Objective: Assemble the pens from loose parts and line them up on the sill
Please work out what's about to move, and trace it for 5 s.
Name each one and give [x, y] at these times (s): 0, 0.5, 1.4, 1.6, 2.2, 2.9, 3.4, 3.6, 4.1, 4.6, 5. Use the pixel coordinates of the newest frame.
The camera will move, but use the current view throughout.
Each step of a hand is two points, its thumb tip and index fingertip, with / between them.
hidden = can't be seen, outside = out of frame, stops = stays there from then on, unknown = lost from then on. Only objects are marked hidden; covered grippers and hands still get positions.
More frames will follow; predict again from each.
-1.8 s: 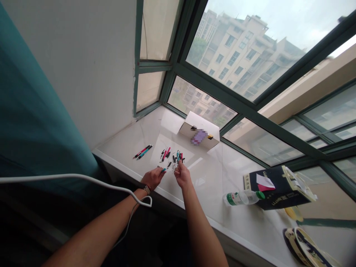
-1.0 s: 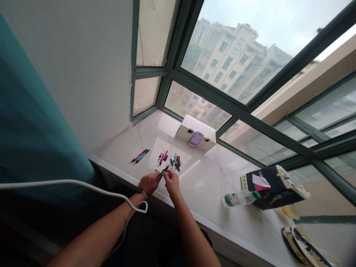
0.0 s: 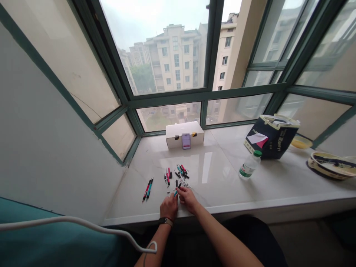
right hand: [177, 189]/[178, 190] [178, 191]/[180, 192] [180, 189]/[178, 191] [178, 189]/[180, 192] [178, 191]/[178, 190] [180, 189]/[179, 191] [181, 189]/[179, 191] [181, 189]/[180, 192] [182, 188]/[181, 189] [190, 194]/[188, 184] [191, 186]/[192, 184]

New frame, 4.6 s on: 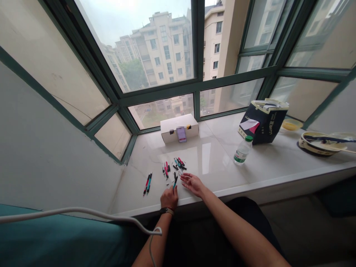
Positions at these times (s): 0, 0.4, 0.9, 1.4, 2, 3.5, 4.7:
teal and black pen: [175, 185] [175, 184] [163, 182] [167, 186] [172, 189] stops
left hand: [175, 187]/[174, 190] [175, 187]/[174, 190] [164, 182]/[170, 186] [173, 184]/[173, 181] [179, 187]/[177, 184] [175, 184]/[174, 184] [178, 184]/[176, 185]
right hand: [187, 183]/[184, 175] [188, 176]/[189, 174] [188, 183]/[189, 178] [183, 180]/[185, 178] [184, 178]/[186, 178] [182, 184]/[182, 182] [182, 183]/[184, 189]

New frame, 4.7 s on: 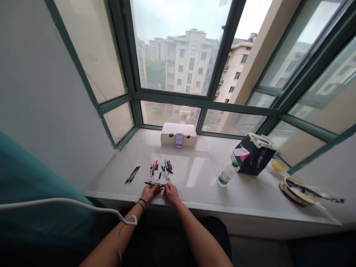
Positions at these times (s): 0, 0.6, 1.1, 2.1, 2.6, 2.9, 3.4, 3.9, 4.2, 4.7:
teal and black pen: [154, 184] [155, 185] [155, 184] [153, 186] [154, 186] [142, 181] [138, 179] [142, 180] [153, 189] [160, 191]
left hand: [160, 184]/[159, 184] [160, 183]/[159, 184] [160, 183]/[159, 184] [159, 185]/[158, 185] [160, 184]/[158, 185] [147, 178]/[147, 181] [140, 182]/[140, 183] [141, 183]/[142, 184] [151, 191]/[153, 190] [158, 193]/[159, 190]
right hand: [164, 184]/[164, 190] [164, 183]/[165, 188] [164, 186]/[166, 188] [165, 186]/[166, 190] [165, 186]/[166, 190] [165, 186]/[165, 190] [152, 182]/[151, 179] [151, 179]/[152, 180] [170, 187]/[171, 187] [172, 193]/[172, 192]

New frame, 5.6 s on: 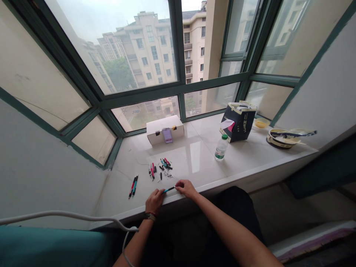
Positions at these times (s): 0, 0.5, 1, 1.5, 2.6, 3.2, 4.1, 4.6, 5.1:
teal and black pen: [166, 191] [166, 190] [166, 190] [167, 190] [168, 191] [171, 192] [176, 208] [170, 217] [170, 219]
left hand: [164, 194]/[165, 191] [164, 194]/[165, 191] [164, 194]/[165, 191] [164, 194]/[165, 191] [167, 194]/[168, 193] [169, 194]/[171, 193] [174, 211]/[176, 209] [169, 219]/[174, 218] [168, 224]/[171, 215]
right hand: [176, 188]/[176, 187] [176, 186]/[176, 187] [175, 187]/[175, 186] [175, 188]/[175, 185] [176, 186]/[178, 189] [176, 185]/[181, 190] [184, 198]/[192, 206] [179, 205]/[186, 210] [179, 203]/[183, 210]

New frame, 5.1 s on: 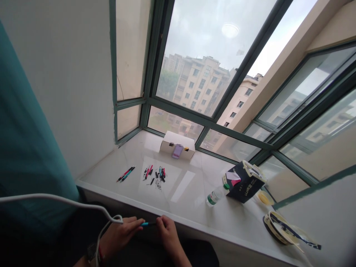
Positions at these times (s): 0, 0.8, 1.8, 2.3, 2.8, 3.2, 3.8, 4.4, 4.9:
teal and black pen: [146, 224] [130, 179] [127, 174] stops
red pen barrel: [147, 173] [147, 173] [147, 173] [147, 173] [147, 173] [147, 173] [148, 171] [149, 172] [143, 184]
left hand: [142, 227]/[147, 222] [131, 189]/[133, 184] [122, 173]/[121, 172] [122, 173]/[120, 174] [122, 174]/[122, 174] [142, 178]/[142, 177] [148, 178]/[144, 178] [150, 176]/[149, 180] [142, 187]/[140, 186]
right hand: [160, 216]/[158, 226] [183, 205]/[185, 198] stops

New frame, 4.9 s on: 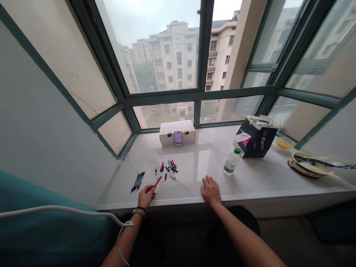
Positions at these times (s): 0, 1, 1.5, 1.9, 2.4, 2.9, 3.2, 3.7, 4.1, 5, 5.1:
right hand: [204, 186]/[203, 179] [173, 175]/[173, 176] [171, 173]/[172, 171] [175, 173]/[175, 173] [181, 171]/[180, 175] [175, 180]/[176, 180] [176, 179]/[176, 180] [166, 192]/[167, 187] [164, 183]/[166, 180] [171, 181]/[170, 182] [172, 181]/[170, 181]

